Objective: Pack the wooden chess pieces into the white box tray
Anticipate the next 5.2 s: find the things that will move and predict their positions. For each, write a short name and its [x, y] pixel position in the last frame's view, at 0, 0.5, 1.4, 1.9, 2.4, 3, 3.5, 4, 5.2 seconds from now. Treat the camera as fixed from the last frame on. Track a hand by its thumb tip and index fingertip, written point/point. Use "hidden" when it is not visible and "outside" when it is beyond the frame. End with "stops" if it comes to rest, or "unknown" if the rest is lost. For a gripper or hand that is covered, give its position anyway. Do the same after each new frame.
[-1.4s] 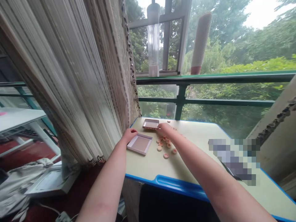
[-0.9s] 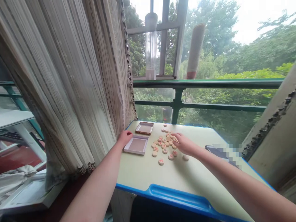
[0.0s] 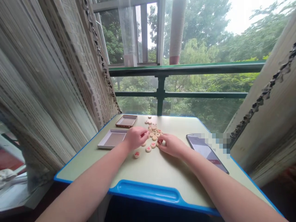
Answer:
left hand: [148, 132]/[145, 138] [138, 125]/[137, 130] [143, 137]/[149, 138] [146, 136]/[153, 136] [148, 139]/[152, 140] [143, 136]/[149, 135] [148, 135]/[151, 134] [143, 133]/[147, 132] [140, 133]/[145, 128]
right hand: [160, 144]/[159, 144] [159, 141]/[162, 146] [160, 139]/[162, 140] [160, 139]/[161, 140] [160, 135]/[162, 141] [160, 138]/[157, 138] [152, 144]/[150, 140] [152, 144]/[150, 142] [154, 139]/[151, 139]

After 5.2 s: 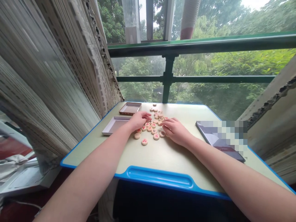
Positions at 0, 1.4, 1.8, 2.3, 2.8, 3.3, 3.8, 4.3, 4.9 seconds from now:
round wooden chess piece: [137, 136] [137, 136] [137, 136] [137, 136] [137, 136] [138, 136] [137, 131] [139, 129] [146, 136]
left hand: [146, 121]/[152, 116] [137, 126]/[139, 125] [139, 126]/[139, 125] [138, 125]/[140, 123] [134, 123]/[140, 121] [140, 138]/[137, 133] [135, 134]/[133, 133] [136, 131]/[135, 131] [141, 125]/[137, 128]
right hand: [163, 126]/[159, 127] [164, 122]/[166, 130] [166, 122]/[166, 127] [159, 120]/[155, 122] [162, 124]/[160, 125] [159, 122]/[162, 127] [163, 117]/[163, 121] [163, 114]/[163, 120] [161, 119]/[162, 118]

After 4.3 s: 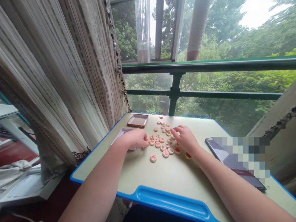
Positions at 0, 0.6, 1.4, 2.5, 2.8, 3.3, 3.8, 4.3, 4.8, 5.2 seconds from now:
round wooden chess piece: [147, 144] [155, 152] stops
left hand: [145, 146]/[143, 145] [149, 140]/[145, 143] [157, 136]/[156, 139] [160, 129]/[156, 135] [162, 129]/[162, 130] [161, 130]/[157, 133] [158, 128]/[153, 135] [152, 132]/[152, 130] [148, 133]/[153, 130] [149, 132]/[153, 131]
right hand: [171, 129]/[171, 134] [169, 133]/[170, 133] [168, 135]/[168, 139] [165, 138]/[164, 139] [162, 139]/[160, 140] [168, 136]/[164, 136] [157, 155]/[151, 148] [162, 145]/[156, 141] [167, 140]/[163, 139] [165, 141]/[164, 143]

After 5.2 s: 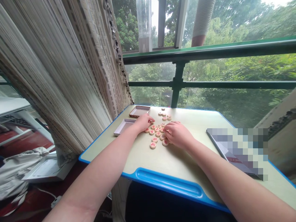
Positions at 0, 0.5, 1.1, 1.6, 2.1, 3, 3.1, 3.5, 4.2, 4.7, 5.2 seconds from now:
white box tray: [123, 128] [123, 128] [123, 128] [123, 128] [131, 130] [132, 134] stops
left hand: [150, 122]/[154, 122] [146, 119]/[152, 116] [151, 119]/[151, 119] [145, 126]/[154, 121] [138, 119]/[135, 117] [134, 112]/[135, 117] [134, 112]/[136, 118] [136, 115]/[136, 119] [133, 121]/[136, 117] [133, 116]/[134, 115] [130, 121]/[131, 121]
right hand: [165, 131]/[164, 133] [172, 127]/[168, 127] [177, 125]/[173, 124] [177, 126]/[172, 125] [158, 136]/[156, 130] [163, 131]/[163, 132] [163, 131]/[163, 132] [158, 128]/[156, 125] [148, 126]/[144, 124] [152, 127]/[149, 122] [151, 127]/[148, 125]

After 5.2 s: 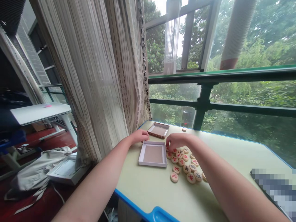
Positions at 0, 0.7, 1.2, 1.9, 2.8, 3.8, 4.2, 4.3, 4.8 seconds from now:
white box tray: [153, 154] [153, 154] [153, 154] [153, 154] [153, 154] [153, 154] [154, 157] [156, 158] [157, 160]
round wooden chess piece: [168, 149] [152, 146] [147, 153] [145, 151] [145, 151] [148, 148] stops
round wooden chess piece: hidden hidden [183, 142] [183, 142] [183, 142] [183, 142] [184, 142] [184, 142] [170, 144]
left hand: [148, 139]/[149, 140] [147, 147]/[149, 146] [146, 145]/[148, 144] [146, 146]/[148, 145] [146, 147]/[148, 146] [149, 145]/[150, 144] [152, 143]/[152, 142] [152, 144]/[152, 142] [151, 141]/[151, 142]
right hand: [171, 151]/[167, 148] [153, 147]/[155, 145] [149, 155]/[149, 151] [145, 151]/[149, 151] [147, 149]/[148, 150] [186, 141]/[186, 139] [186, 143]/[185, 141] [186, 143]/[185, 141] [172, 143]/[171, 142]

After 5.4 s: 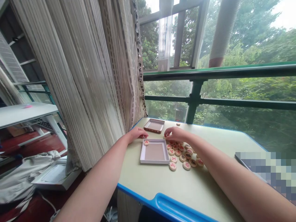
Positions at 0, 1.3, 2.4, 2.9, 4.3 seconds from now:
white box tray: [154, 152] [154, 152] [155, 153] [154, 151] [196, 199]
round wooden chess piece: [146, 142] [146, 142] [146, 142] [145, 142] [180, 174]
round wooden chess piece: [166, 138] [145, 142] [146, 142] [145, 140] [182, 172]
left hand: [147, 134]/[148, 136] [144, 139]/[148, 139] [143, 136]/[146, 136] [142, 133]/[146, 133] [143, 131]/[145, 132]
right hand: [167, 138]/[164, 137] [144, 143]/[146, 142] [153, 140]/[151, 139] [154, 137]/[151, 140] [199, 173]/[192, 174]

